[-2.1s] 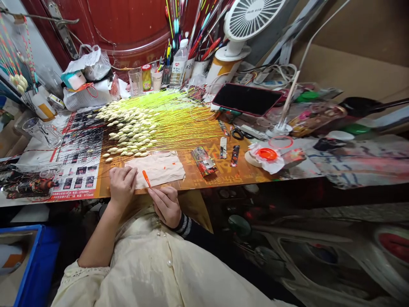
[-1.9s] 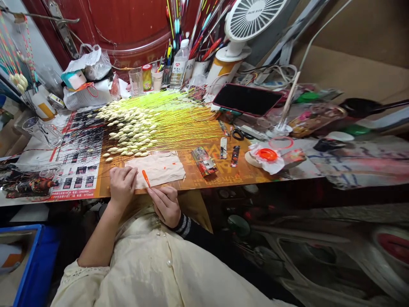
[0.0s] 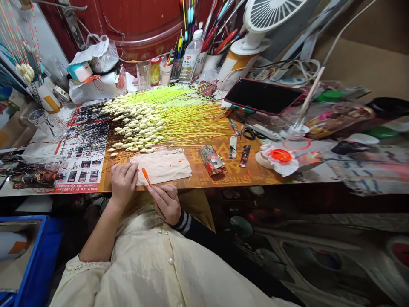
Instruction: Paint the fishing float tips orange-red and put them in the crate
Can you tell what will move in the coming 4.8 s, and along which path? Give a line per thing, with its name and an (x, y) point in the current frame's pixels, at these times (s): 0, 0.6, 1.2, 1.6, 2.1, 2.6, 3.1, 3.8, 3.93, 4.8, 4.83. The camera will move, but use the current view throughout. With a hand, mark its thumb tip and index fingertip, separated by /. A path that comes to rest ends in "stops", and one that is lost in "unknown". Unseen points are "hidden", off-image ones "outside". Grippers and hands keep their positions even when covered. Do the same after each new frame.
left hand: (137, 172)/(138, 164) (137, 172)/(139, 165) (137, 172)/(139, 165) (137, 172)/(139, 164) (137, 172)/(139, 164) (137, 172)/(138, 164) (137, 172)/(138, 164) (137, 172)/(139, 164) (137, 172)/(138, 164) (129, 172)/(134, 160) (127, 174)/(132, 162)

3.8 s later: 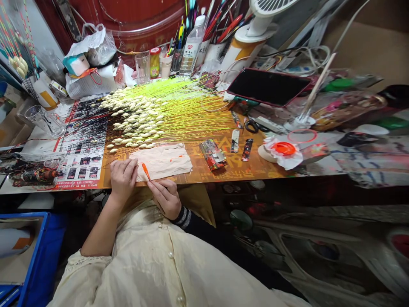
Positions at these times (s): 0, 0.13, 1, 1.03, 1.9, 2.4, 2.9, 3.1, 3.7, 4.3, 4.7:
orange-tipped paintbrush: (150, 179) (150, 179) (150, 182) (151, 183) hidden hidden (150, 188) (154, 180) (184, 170) (186, 170) (190, 165)
cream fishing float with yellow tip: (123, 166) (123, 167) (115, 167) (113, 171) outside hidden hidden hidden hidden hidden hidden
cream fishing float with yellow tip: hidden hidden hidden hidden hidden hidden hidden hidden hidden (125, 115) (140, 164)
left hand: (137, 168)/(138, 160) (136, 168)/(137, 160) (129, 168)/(134, 156) (126, 170)/(131, 158) outside unknown

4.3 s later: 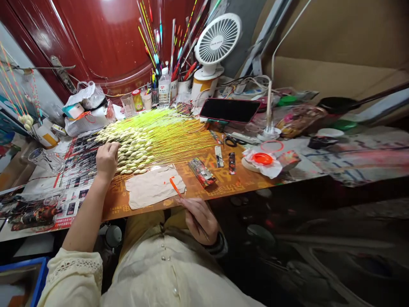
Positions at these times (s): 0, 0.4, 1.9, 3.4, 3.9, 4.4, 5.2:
orange-tipped paintbrush: (180, 194) (181, 189) (186, 193) (227, 172) (270, 187) (251, 163) (234, 162)
cream fishing float with yellow tip: (119, 148) (137, 192) (137, 200) (134, 185) stops
left hand: (119, 147)/(121, 145) (149, 195)/(155, 190) (96, 212)/(102, 203) (162, 182)/(166, 174) (164, 181)/(165, 176) stops
right hand: (187, 211)/(182, 201) (183, 204)/(180, 194) (186, 202)/(184, 188) (225, 191)/(229, 174) (265, 189)/(260, 176) (228, 183)/(247, 163) (205, 177)/(237, 159)

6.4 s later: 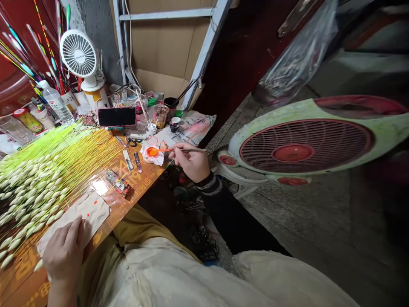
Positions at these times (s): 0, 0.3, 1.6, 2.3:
orange-tipped paintbrush: (180, 149) (169, 149) (176, 152) (178, 150)
right hand: (175, 149)/(169, 150) (162, 149)/(159, 152) (172, 152)/(167, 152) (174, 146)/(168, 149)

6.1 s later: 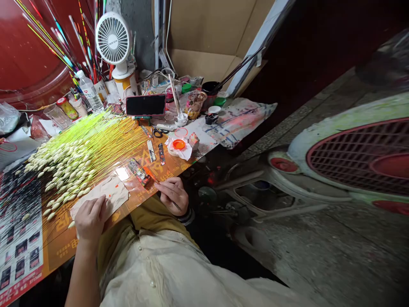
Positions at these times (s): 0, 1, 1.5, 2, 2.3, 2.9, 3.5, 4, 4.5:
orange-tipped paintbrush: hidden hidden (160, 186) (149, 191) (149, 191) (148, 191) (145, 197) (140, 198) (141, 198)

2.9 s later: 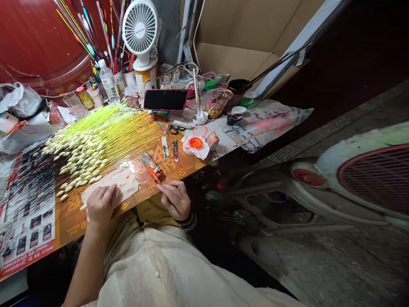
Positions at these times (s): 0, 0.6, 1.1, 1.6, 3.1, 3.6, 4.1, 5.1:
orange-tipped paintbrush: (160, 183) (156, 189) (150, 189) (151, 189) (138, 201) (136, 199) (137, 200) (129, 205)
left hand: (116, 191)/(117, 186) (117, 191)/(118, 187) (117, 191)/(119, 188) (117, 191)/(118, 188) (118, 192)/(119, 189) (118, 193)/(119, 189) (116, 194)/(117, 190) (104, 203)/(106, 197)
right hand: (163, 194)/(158, 186) (160, 200)/(155, 192) (155, 202)/(149, 193) (157, 200)/(151, 192) (145, 212)/(137, 205) (143, 211)/(134, 203) (145, 213)/(136, 206) (137, 216)/(126, 210)

